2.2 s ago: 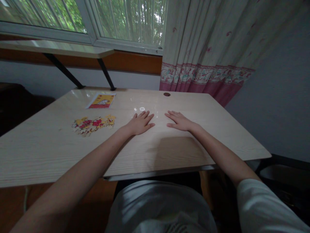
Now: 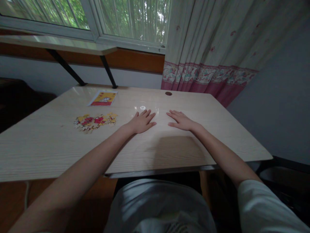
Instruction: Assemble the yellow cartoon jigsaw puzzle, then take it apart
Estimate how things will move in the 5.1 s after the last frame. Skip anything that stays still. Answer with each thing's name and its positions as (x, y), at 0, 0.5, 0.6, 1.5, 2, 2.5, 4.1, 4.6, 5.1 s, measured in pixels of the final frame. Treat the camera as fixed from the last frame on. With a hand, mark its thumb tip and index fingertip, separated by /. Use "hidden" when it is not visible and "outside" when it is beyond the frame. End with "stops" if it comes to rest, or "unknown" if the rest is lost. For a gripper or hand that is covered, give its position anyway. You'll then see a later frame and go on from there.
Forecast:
pile of jigsaw pieces: (95, 122) (95, 122) (95, 122) (95, 122) (95, 122) (95, 122) (96, 121) (99, 122) (122, 124)

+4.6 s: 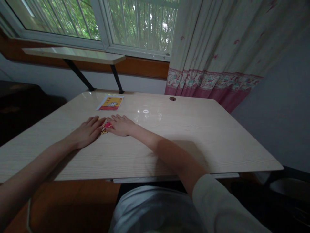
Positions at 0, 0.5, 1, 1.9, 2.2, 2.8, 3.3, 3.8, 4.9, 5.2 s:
pile of jigsaw pieces: (106, 126) (128, 129) (159, 128) (161, 127) (160, 127) (163, 128) (166, 130) stops
left hand: (101, 126)/(104, 120) (127, 129)/(128, 121) (157, 127)/(156, 123) (146, 120)/(151, 118) (140, 127)/(146, 120) (150, 131)/(153, 123) (155, 127)/(156, 126) (160, 129)/(162, 128) (162, 125)/(161, 123) (162, 126)/(161, 123)
right hand: (105, 130)/(107, 119) (128, 132)/(127, 122) (158, 133)/(156, 121) (164, 134)/(161, 124) (167, 127)/(162, 123) (173, 124)/(169, 122) (172, 125)/(170, 124) (172, 124)/(172, 123) (167, 123)/(166, 123) (167, 124)/(166, 123)

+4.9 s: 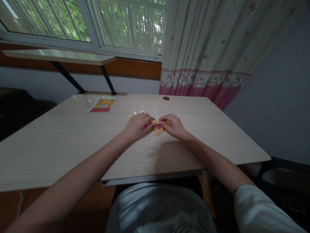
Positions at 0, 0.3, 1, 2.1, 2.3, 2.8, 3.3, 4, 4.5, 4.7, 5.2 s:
yellow jigsaw piece: (156, 121) (156, 121) (165, 113) (172, 116) (172, 116) hidden hidden hidden hidden hidden hidden
yellow jigsaw piece: hidden hidden hidden hidden hidden hidden (168, 123) (161, 121) (157, 124) stops
right hand: (160, 122)/(159, 122) (160, 123)/(159, 122) (169, 114)/(168, 115) (176, 116)/(175, 116) (176, 116)/(175, 116) (169, 120)/(167, 119) (168, 123)/(168, 122) (165, 122)/(163, 121) (158, 125)/(159, 123) (157, 126)/(159, 124) (156, 128)/(158, 125)

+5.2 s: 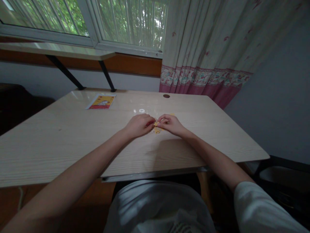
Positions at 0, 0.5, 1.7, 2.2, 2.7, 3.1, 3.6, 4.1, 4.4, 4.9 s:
yellow jigsaw piece: (156, 123) (156, 123) (156, 120) (156, 120) (164, 111) (164, 112) (165, 112) (172, 105) stops
right hand: (157, 126)/(158, 123) (157, 125)/(158, 123) (160, 121)/(159, 121) (160, 121)/(159, 121) (168, 113)/(167, 113) (168, 113)/(167, 113) (168, 112)/(167, 113) (175, 106)/(175, 106) (174, 106)/(174, 105) (172, 106)/(172, 105)

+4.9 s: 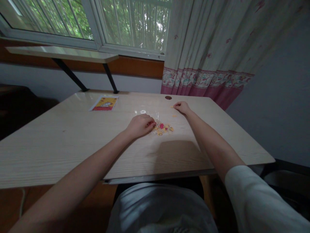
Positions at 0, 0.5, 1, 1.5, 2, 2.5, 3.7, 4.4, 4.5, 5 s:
yellow jigsaw piece: hidden hidden hidden hidden hidden (171, 127) (160, 121) (160, 120) (160, 120) (175, 110)
left hand: (154, 124)/(153, 125) (155, 124)/(153, 125) (155, 124)/(153, 124) (155, 124)/(154, 125) (155, 124)/(153, 125) (155, 124)/(154, 125) (159, 125)/(158, 121) (160, 124)/(159, 121) (159, 124)/(159, 119) (149, 120)/(149, 120)
right hand: (174, 107)/(174, 107) (174, 108)/(174, 107) (175, 108)/(175, 107) (174, 117)/(174, 117) (174, 119)/(173, 120) (170, 130)/(171, 128) (162, 122)/(162, 121) (163, 122)/(162, 122) (164, 121)/(163, 122) (178, 111)/(177, 112)

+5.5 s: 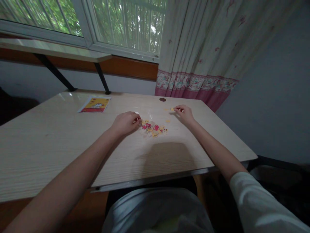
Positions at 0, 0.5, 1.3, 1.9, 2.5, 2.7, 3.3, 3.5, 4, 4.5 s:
yellow patterned jigsaw piece: hidden hidden (165, 128) (163, 129) (158, 126) (159, 127) (157, 127) (157, 126) (158, 123) (158, 122)
left hand: (140, 120)/(139, 121) (137, 119)/(136, 121) (143, 123)/(142, 124) (150, 127)/(150, 128) (156, 129)/(158, 127) (157, 129)/(160, 127) (158, 127)/(155, 128) stops
right hand: (175, 109)/(174, 110) (173, 110)/(173, 110) (166, 128)/(166, 126) (165, 131)/(164, 130) (160, 128)/(160, 127) (160, 128)/(159, 128) (157, 132)/(158, 126) (158, 130)/(158, 125) (159, 126)/(157, 122) (158, 127)/(157, 123)

